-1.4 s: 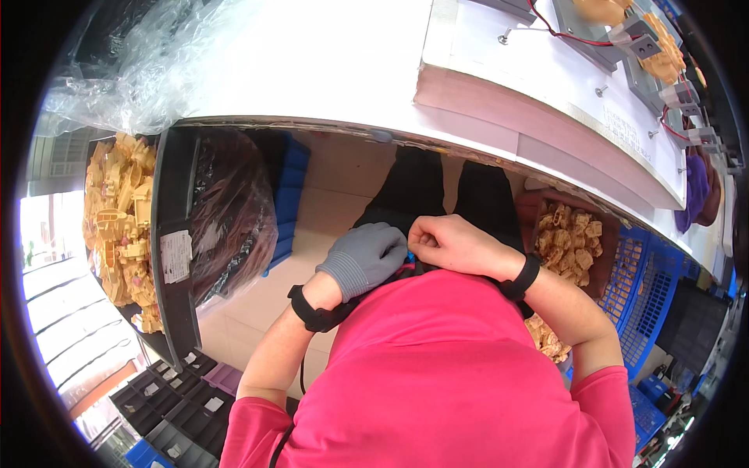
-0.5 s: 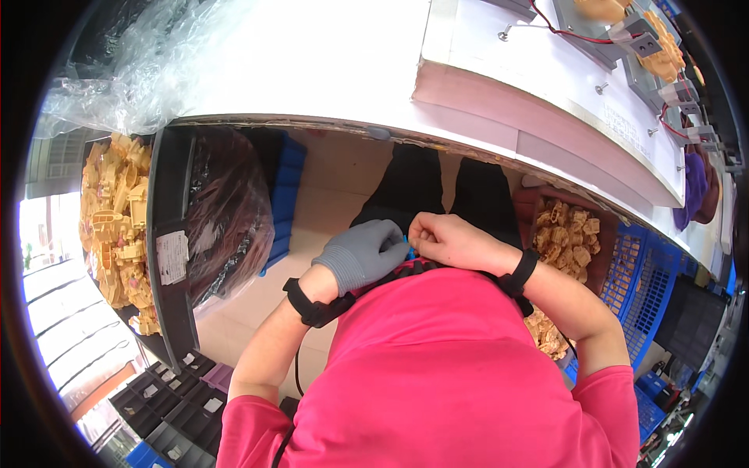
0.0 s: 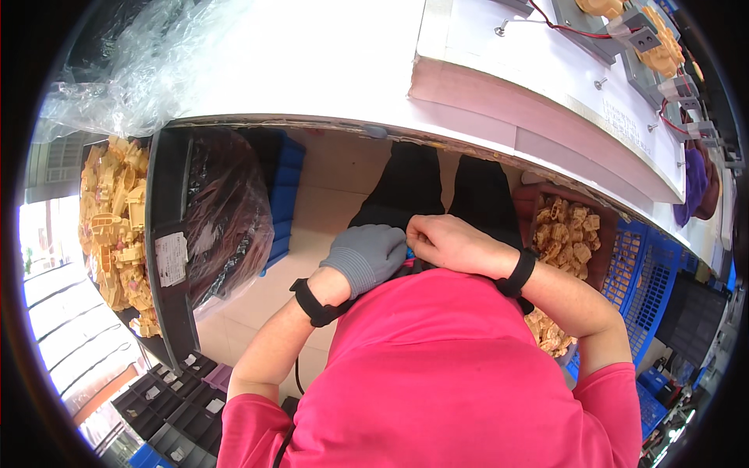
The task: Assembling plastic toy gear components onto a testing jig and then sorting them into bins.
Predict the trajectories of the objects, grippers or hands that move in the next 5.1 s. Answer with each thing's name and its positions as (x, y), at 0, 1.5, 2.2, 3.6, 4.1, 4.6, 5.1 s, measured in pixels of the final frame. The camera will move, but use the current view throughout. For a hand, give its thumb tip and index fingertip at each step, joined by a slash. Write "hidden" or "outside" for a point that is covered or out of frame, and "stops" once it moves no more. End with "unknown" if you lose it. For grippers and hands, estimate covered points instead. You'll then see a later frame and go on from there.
right hand: (415, 242)/(420, 241) (422, 245)/(425, 244) (419, 254)/(420, 250) (420, 255)/(424, 250) (424, 258)/(428, 255) (424, 249)/(426, 244) (417, 248)/(417, 243)

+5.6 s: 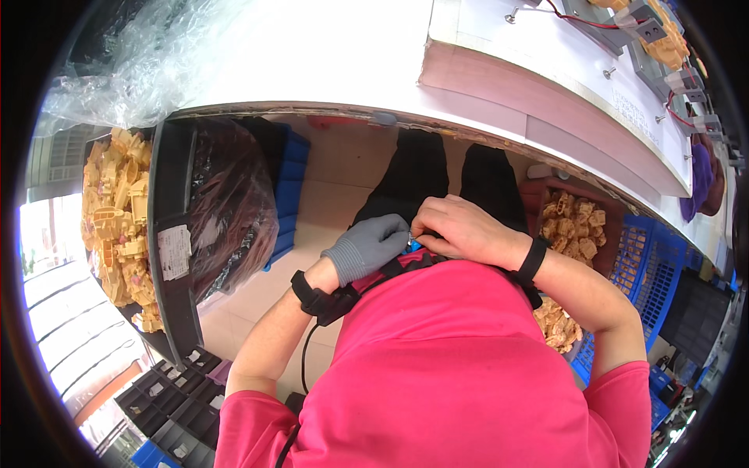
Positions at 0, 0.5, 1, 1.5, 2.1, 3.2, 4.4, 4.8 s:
small blue candy wrapper: (413, 245) (413, 245) (419, 253) (418, 241) (421, 252) (412, 230) (414, 227) (412, 234)
left hand: (405, 237)/(401, 243) (404, 236)/(402, 244) (413, 243)/(405, 246) (408, 236)/(403, 241) (409, 246)/(400, 246) (400, 219)/(398, 219) (407, 235)/(407, 220) (406, 239)/(406, 225)
right hand: (425, 240)/(425, 235) (421, 237)/(423, 235) (431, 246)/(430, 242) (428, 234)/(428, 231) (428, 243)/(431, 240) (430, 224)/(432, 221) (423, 220)/(428, 219) (427, 228)/(423, 224)

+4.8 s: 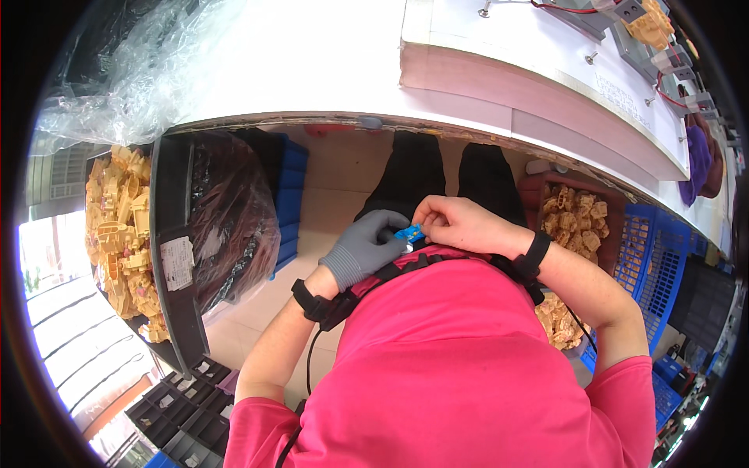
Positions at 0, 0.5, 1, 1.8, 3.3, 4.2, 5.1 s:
small blue candy wrapper: (410, 235) (409, 240) (410, 246) (409, 243) (398, 239) (391, 236) (390, 236)
left hand: (404, 241)/(403, 227) (404, 232)/(402, 230) (407, 232)/(401, 234) (403, 232)/(402, 231) (396, 223)/(395, 221) (390, 226)/(386, 219) (388, 223)/(384, 221)
right hand: (424, 229)/(420, 225) (417, 236)/(423, 232) (416, 237)/(423, 232) (419, 243)/(426, 239) (409, 242)/(416, 232) (399, 233)/(409, 224) (400, 240)/(409, 230)

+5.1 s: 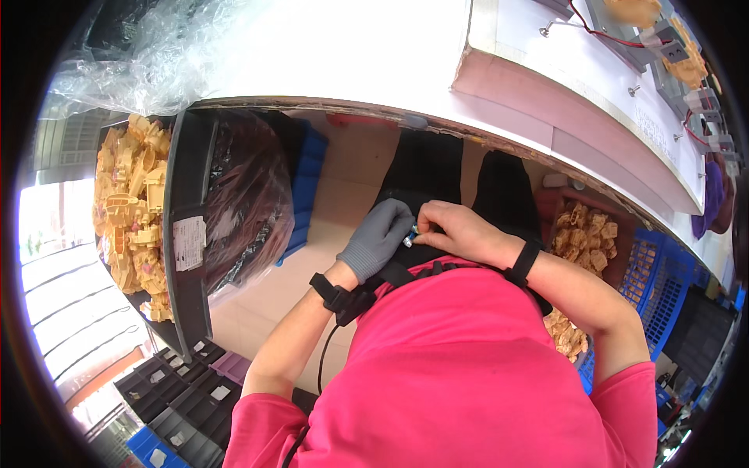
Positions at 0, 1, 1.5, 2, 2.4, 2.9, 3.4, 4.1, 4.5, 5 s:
small blue candy wrapper: (411, 235) (411, 237) (411, 227) (412, 221) (414, 227) (412, 228) (414, 224) (414, 227) (404, 221) (404, 217)
left hand: (410, 222)/(405, 219) (406, 226)/(402, 222) (401, 223)/(401, 217) (403, 228)/(400, 222) (407, 233)/(402, 225) (404, 230)/(398, 223) (405, 228)/(399, 221) (408, 217)/(406, 215) (401, 205)/(398, 203) (403, 209)/(398, 203)
right hand: (420, 240)/(430, 231) (425, 233)/(426, 226) (420, 221)/(423, 215) (417, 225)/(422, 218) (421, 224)/(422, 218) (423, 227)/(425, 222) (423, 225)/(425, 221) (420, 216)/(423, 215) stops

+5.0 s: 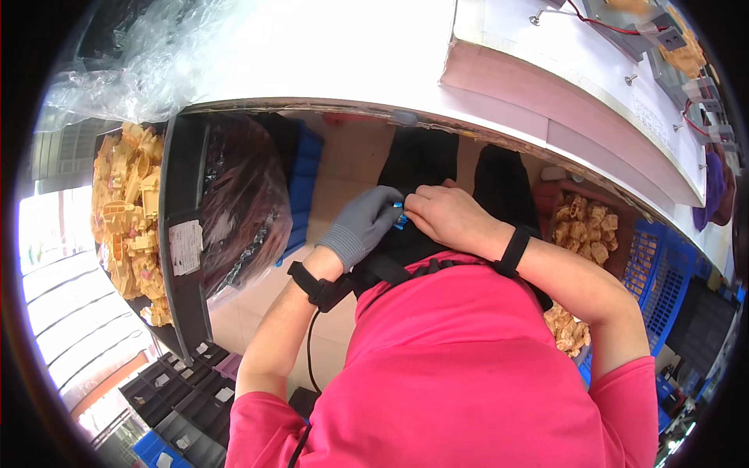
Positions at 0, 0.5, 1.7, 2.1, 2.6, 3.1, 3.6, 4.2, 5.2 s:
small blue candy wrapper: (400, 215) (400, 234) (410, 220) (409, 223) (403, 224) (402, 226) (405, 217) (403, 210) (411, 208)
left hand: (399, 207)/(394, 201) (401, 221)/(400, 211) (399, 227)/(397, 218) (398, 229)/(395, 219) (393, 224)/(391, 215) (394, 224)/(395, 214) (395, 217)/(391, 208) (396, 212)/(388, 202) (404, 217)/(396, 206)
right hand: (412, 215)/(414, 211) (413, 216)/(416, 215) (415, 211)/(417, 210) (416, 215)/(416, 208) (419, 222)/(422, 216) (417, 227)/(418, 224) (427, 224)/(428, 214) (416, 224)/(415, 218) (418, 210)/(416, 203)

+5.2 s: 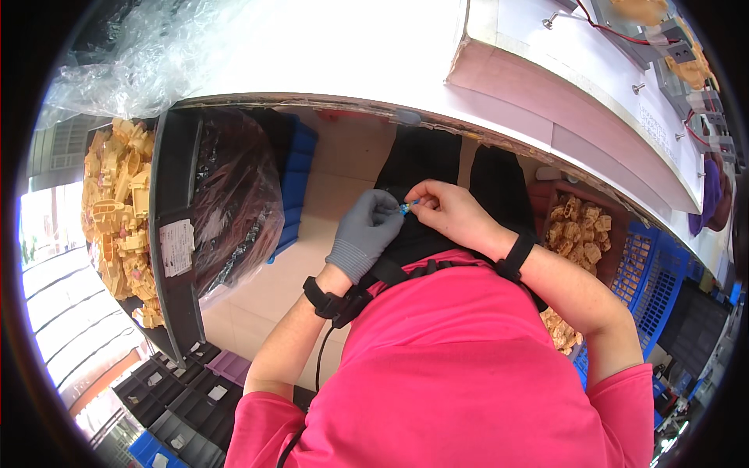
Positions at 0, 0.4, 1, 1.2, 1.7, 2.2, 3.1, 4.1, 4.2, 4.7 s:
left hand: (399, 217)/(391, 205) (403, 220)/(395, 206) (388, 204)/(389, 194) (388, 204)/(392, 199) (379, 205)/(385, 199) (379, 203)/(379, 194) (386, 205)/(382, 192) (387, 204)/(388, 195) (385, 206)/(390, 198) (384, 211)/(391, 200)
right hand: (414, 209)/(412, 202) (421, 208)/(413, 200) (416, 204)/(416, 194) (407, 207)/(408, 198) (402, 203)/(400, 189) (402, 203)/(401, 203) (408, 204)/(409, 205) stops

